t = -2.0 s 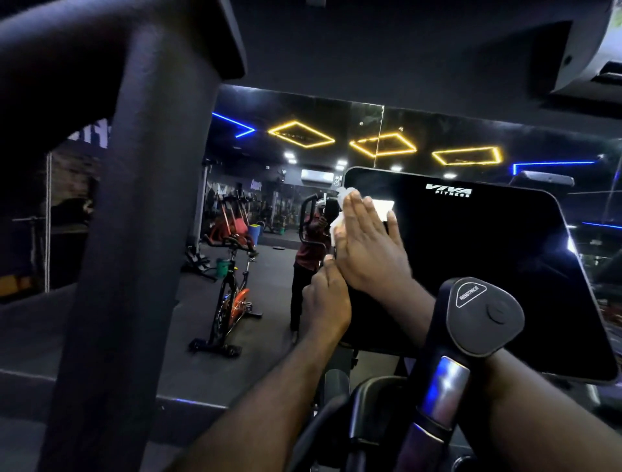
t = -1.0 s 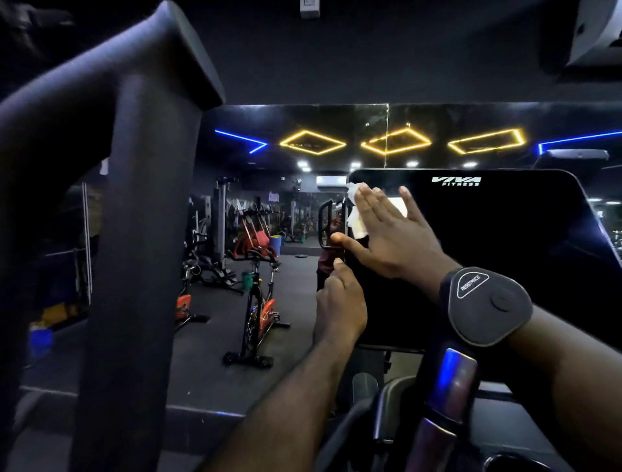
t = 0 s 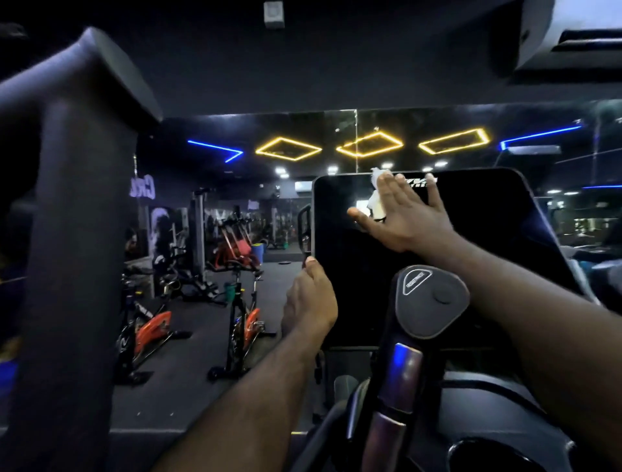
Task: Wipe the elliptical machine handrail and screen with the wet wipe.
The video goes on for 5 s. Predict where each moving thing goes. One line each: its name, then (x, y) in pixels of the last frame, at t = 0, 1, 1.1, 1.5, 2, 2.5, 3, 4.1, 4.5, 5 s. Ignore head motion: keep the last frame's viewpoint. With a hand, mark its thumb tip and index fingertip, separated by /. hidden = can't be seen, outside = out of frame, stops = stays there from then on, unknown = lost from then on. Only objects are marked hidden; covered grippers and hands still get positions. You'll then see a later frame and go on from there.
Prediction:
white wet wipe: (376, 195) (420, 175) (385, 199) (429, 194) (488, 180) (505, 190) (490, 231) (528, 312) (470, 312) (388, 301)
left hand: (303, 258)/(313, 276) (396, 158)/(379, 174) (396, 164)/(385, 180) (418, 166)/(405, 182) (435, 160)/(410, 177) (428, 161)/(404, 170) (425, 162)/(400, 174) (441, 233)/(425, 205) (382, 266)/(361, 230) (323, 243)/(297, 234)
right hand: (354, 210)/(384, 174) (390, 179)/(429, 158) (363, 207)/(393, 174) (406, 199)/(443, 174) (460, 176)/(506, 169) (469, 183)/(523, 176) (463, 234)/(510, 214) (489, 311)/(554, 298) (446, 343)/(493, 289) (353, 334)/(389, 284)

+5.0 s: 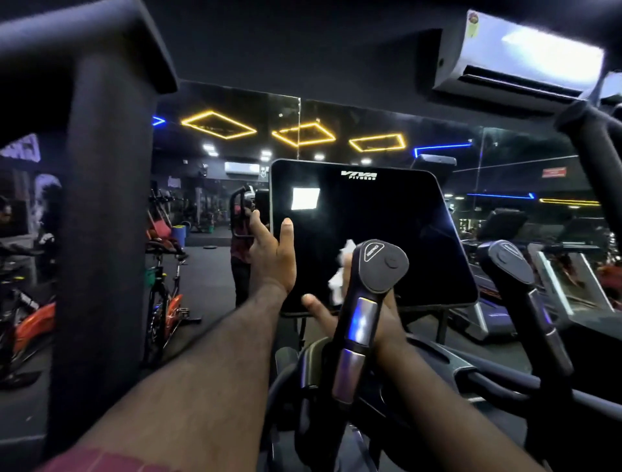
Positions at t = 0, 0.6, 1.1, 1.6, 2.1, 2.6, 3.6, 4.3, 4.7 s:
white wet wipe: (341, 272) (307, 240) (342, 208) (305, 184) (405, 189) (322, 178) (401, 237) (284, 174) (406, 181)
left hand: (286, 221)/(258, 211) (277, 222)/(267, 216) (281, 219)/(273, 214) (289, 214)/(273, 209) (290, 216)/(266, 210) (288, 217)/(268, 211) (298, 218)/(264, 212) (290, 213)/(271, 211) (297, 215)/(267, 211)
right hand: (312, 300)/(341, 259) (293, 256)/(311, 222) (332, 220)/(351, 193) (299, 195)/(317, 169) (386, 186)/(417, 185) (323, 182)/(336, 161) (396, 259)/(397, 249) (298, 193)/(291, 166) (398, 202)/(416, 189)

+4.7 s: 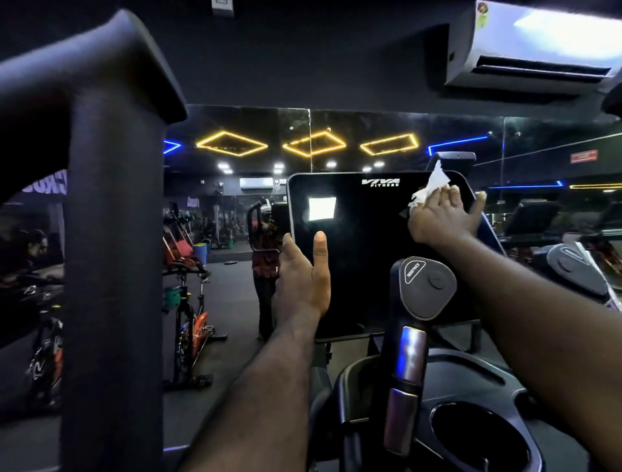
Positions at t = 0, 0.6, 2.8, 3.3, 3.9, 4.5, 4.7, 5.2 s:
white wet wipe: (431, 185) (332, 184) hidden (469, 214) (373, 311) outside hidden hidden
left hand: (321, 234)/(287, 230) (318, 234)/(287, 231) (298, 235)/(288, 240) (324, 235)/(285, 233) (338, 269)/(280, 272) outside unknown
right hand: (425, 208)/(443, 192) (333, 202)/(345, 176) unknown

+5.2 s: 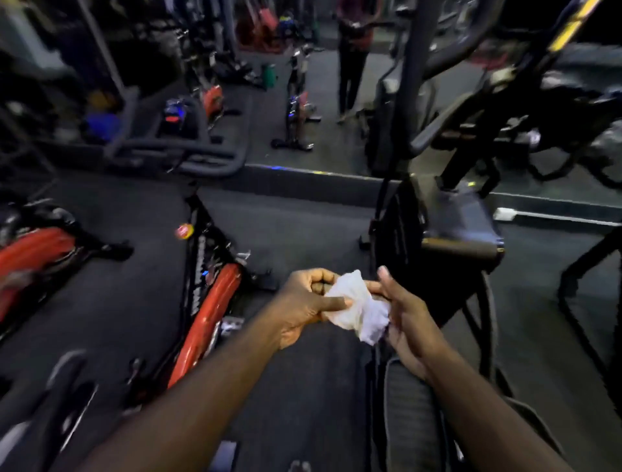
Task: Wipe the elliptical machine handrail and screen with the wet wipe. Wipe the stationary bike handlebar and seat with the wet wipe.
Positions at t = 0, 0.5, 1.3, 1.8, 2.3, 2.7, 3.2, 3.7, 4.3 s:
white wet wipe: (357, 306) outside outside outside (6, 433) (5, 457) (29, 421) (47, 400) outside
left hand: (350, 307)/(344, 290) outside outside outside (9, 413)/(26, 403) (12, 409)/(30, 417) (13, 409)/(28, 419) (13, 408)/(31, 417) (14, 407)/(27, 421)
right hand: (375, 275)/(352, 295) outside outside outside outside/(2, 436) outside/(2, 465) outside/(35, 425) (23, 425)/(45, 400) outside

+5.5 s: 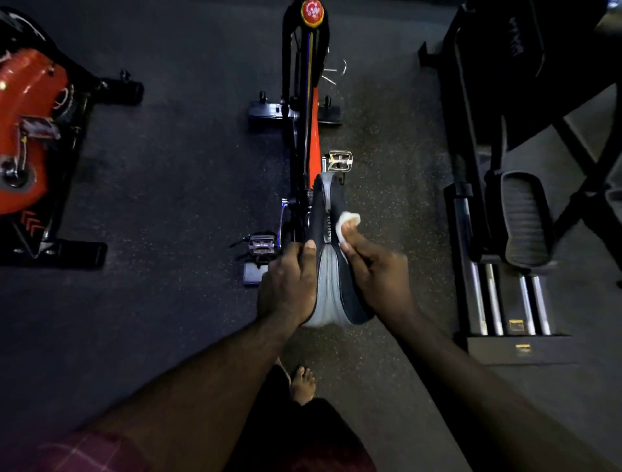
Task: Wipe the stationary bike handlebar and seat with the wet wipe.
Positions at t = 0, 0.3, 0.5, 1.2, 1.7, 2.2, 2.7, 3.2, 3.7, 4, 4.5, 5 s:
white wet wipe: (347, 225) (335, 173) (345, 220) (307, 184) (298, 241) (304, 183) (286, 243) (272, 270) (307, 266) (333, 230) (328, 235) (282, 324)
left hand: (309, 242)/(307, 253) (308, 242)/(307, 250) (310, 242)/(308, 252) (296, 239)/(295, 264) (248, 294)/(285, 285) (233, 288)/(282, 286) (223, 277)/(276, 289) (219, 266)/(270, 286) (258, 253)/(296, 263) (295, 246)/(311, 260) (302, 253)/(311, 254) (301, 252)/(307, 268)
right hand: (345, 244)/(346, 222) (332, 189)/(336, 171) (341, 238)/(342, 217) (326, 198)/(311, 194) (332, 258)/(299, 255) (321, 198)/(309, 195) (308, 262)/(290, 248) (284, 302)/(270, 282) (331, 317)/(307, 277) (340, 277)/(331, 238) (337, 275)/(322, 239) (314, 340)/(287, 329)

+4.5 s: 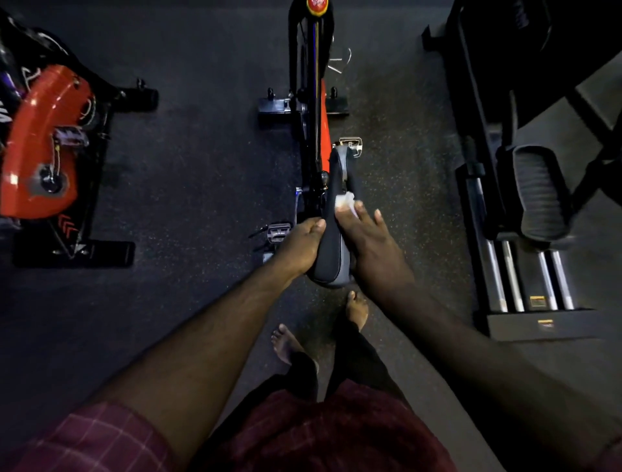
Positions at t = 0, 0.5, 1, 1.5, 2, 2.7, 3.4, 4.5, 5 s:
white wet wipe: (345, 202) (309, 283) (366, 282) (381, 291) (366, 198) (341, 142) (349, 150) (385, 295) (359, 294)
left hand: (321, 223)/(330, 225) (321, 222)/(327, 237) (317, 215)/(317, 231) (346, 197)/(315, 223) (320, 202)/(310, 224) (322, 200)/(314, 224) (324, 198)/(317, 225) (382, 208)/(350, 196) (386, 214)/(356, 198)
right hand: (355, 239)/(339, 207) (338, 295)/(314, 288) (396, 291)/(366, 288) (386, 281)/(391, 262) (379, 229)/(365, 203) (339, 155)/(331, 148) (353, 161)/(346, 152) (388, 288)/(383, 290) (366, 288)/(382, 285)

